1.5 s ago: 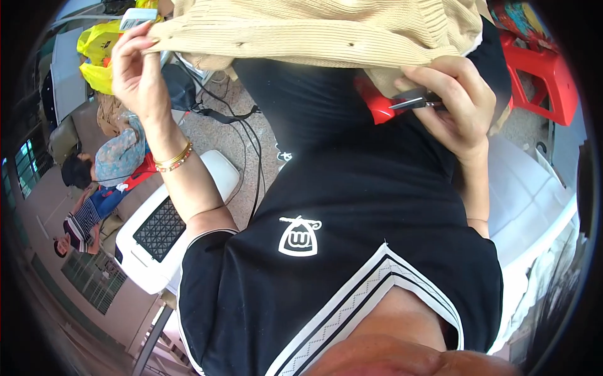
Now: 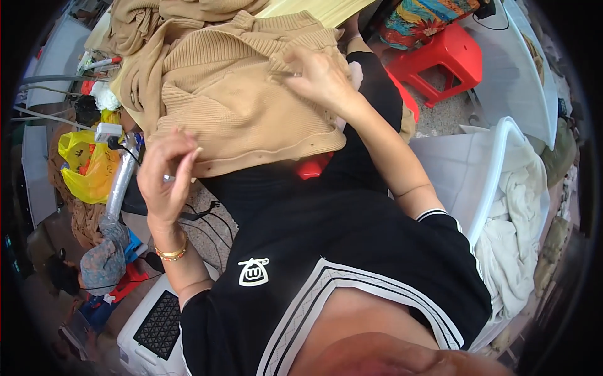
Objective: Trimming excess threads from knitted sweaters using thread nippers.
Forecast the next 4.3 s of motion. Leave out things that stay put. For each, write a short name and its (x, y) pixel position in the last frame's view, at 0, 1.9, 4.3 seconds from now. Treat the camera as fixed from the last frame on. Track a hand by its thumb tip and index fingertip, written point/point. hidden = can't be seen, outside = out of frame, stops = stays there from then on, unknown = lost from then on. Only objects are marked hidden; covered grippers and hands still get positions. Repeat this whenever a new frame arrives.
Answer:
tan knitted cardigan: (253, 99) (452, 117) hidden
metal thread nippers: (294, 74) hidden (398, 105)
left hand: (194, 153)/(188, 143) (406, 243)/(429, 213) outside

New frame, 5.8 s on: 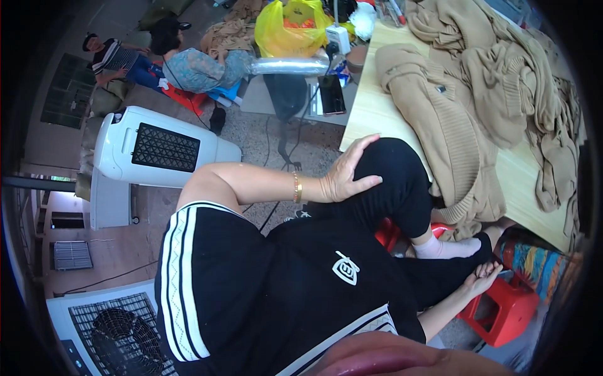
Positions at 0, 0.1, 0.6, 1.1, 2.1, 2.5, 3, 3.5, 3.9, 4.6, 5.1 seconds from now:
metal thread nippers: (496, 272) (497, 275) (498, 275) (492, 275) (492, 266) (489, 258) (496, 259) stops
left hand: (379, 183)/(376, 135) (378, 183)/(376, 136) (380, 186)/(378, 138) (379, 182)/(376, 135) (410, 147)/(424, 110) (214, 53)/(190, 48) (124, 110)/(107, 124) (286, 73)/(287, 67) (331, 209)/(327, 196) (325, 211)/(328, 195) (323, 207)/(333, 193)
right hand: (502, 269)/(496, 263) (502, 270)/(497, 265) (502, 273)/(497, 266) (501, 272)/(497, 265) (497, 265)/(492, 259) (497, 262)/(492, 256) (496, 257)/(491, 252) stops

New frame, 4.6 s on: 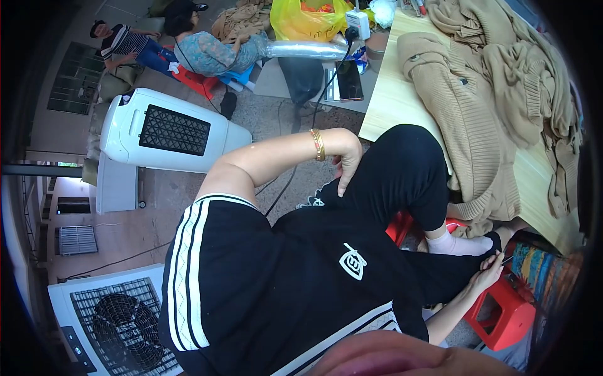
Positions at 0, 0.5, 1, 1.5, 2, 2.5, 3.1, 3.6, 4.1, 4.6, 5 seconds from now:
metal thread nippers: (503, 261) (502, 263) (502, 262) (503, 264) (506, 262) (506, 259) (497, 256) (491, 253) (490, 245) (498, 256) (497, 263)
left hand: (339, 198)/(341, 183) (336, 194)/(347, 180) (338, 198)/(347, 184) (337, 195)/(347, 182) (340, 198)/(348, 183) (341, 196)/(341, 181) (354, 180)/(346, 158) (173, 265)/outside unknown
right hand: (502, 256)/(498, 251) (502, 257)/(498, 252) (505, 259)/(501, 255) (504, 257)/(499, 253) (504, 256)/(500, 252) (504, 254)/(499, 251) (501, 255)/(498, 251) (492, 247)/(488, 243) (488, 242)/(484, 241) (495, 253)/(490, 253) (497, 254)/(493, 253)

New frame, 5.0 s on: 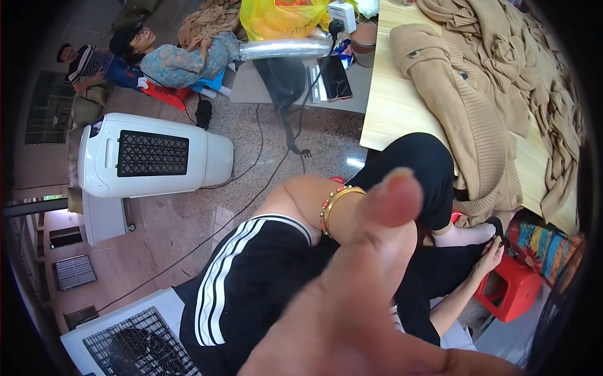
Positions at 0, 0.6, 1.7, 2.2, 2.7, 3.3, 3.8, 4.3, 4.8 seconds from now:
tan knitted cardigan with buttons: (462, 113) (462, 113) (476, 140) (489, 114) (404, 157) (388, 166) (444, 103) (445, 165) (430, 177)
metal thread nippers: (499, 244) (494, 242) (537, 225) hidden hidden (422, 214) (437, 189) (542, 234) (494, 201)
left hand: outside (390, 234)/(401, 141) (428, 64)/(424, 54) (351, 46)/(349, 6) (369, 198)/(404, 172) (404, 165)/(425, 152) (480, 28)/outside (387, 118)/(389, 81) (391, 160)/(402, 138)
right hand: (499, 237)/(495, 235) (492, 235)/(488, 235) (527, 211)/(526, 212) unknown

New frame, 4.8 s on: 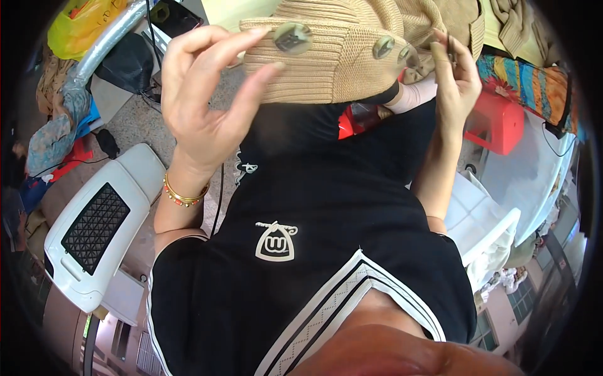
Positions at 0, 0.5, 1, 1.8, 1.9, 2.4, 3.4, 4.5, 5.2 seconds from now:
tan knitted cardigan with buttons: (344, 52) (337, 52) (317, 61) (325, 61) (329, 61) (319, 65) (340, 61) stops
metal thread nippers: (449, 49) (426, 77) (362, 55) (330, 54) (330, 50) (338, 47) (375, 33) (375, 22) (383, 28)
left hand: (270, 66)/(260, 29) (283, 57)/(280, 15) (296, 59)/(285, 24) (311, 57)/(293, 32) (312, 60)/(292, 35) (305, 53)/(289, 26) (313, 38)/(311, 17) (306, 27)/(305, 10) (305, 26)/(298, 13)
right hand: (433, 47)/(440, 31) (386, 60)/(399, 22) (349, 74)/(349, 23) (337, 76)/(349, 36) (333, 73)/(346, 35) (341, 66)/(357, 25) (343, 34)/(354, 10) (343, 23)/(350, 1) (342, 17)/outside

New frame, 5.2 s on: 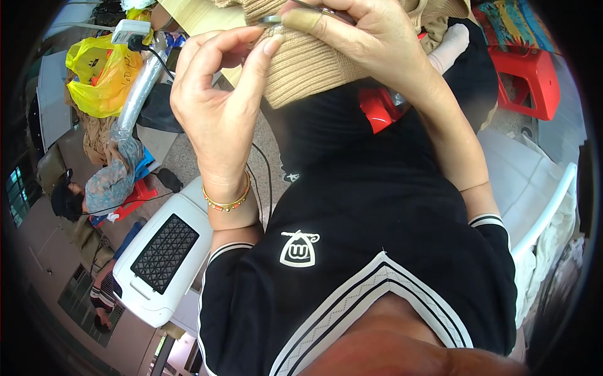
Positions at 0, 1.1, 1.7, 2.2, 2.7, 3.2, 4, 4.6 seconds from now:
tan knitted cardigan with buttons: (306, 58) (302, 59) (296, 58) (291, 63) (300, 66) (300, 65) (304, 37) (286, 36)
metal thread nippers: (325, 11) (328, 15) (299, 26) (290, 27) (290, 30) (292, 28) (368, 37) (330, 22)
left hand: (268, 42)/(257, 34) (261, 27)/(250, 28) (255, 25)/(243, 26) (256, 36)/(243, 33) (269, 41)/(257, 39) (281, 51)/(254, 37) (214, 58)/(205, 45) (228, 43)/(227, 34)
right hand: (283, 23)/(281, 1) (297, 28)/outside (315, 34)/outside (322, 37)/(324, 19) (326, 40)/(328, 27) (324, 40)/(328, 26) (364, 55)/(354, 18) (332, 44)/outside

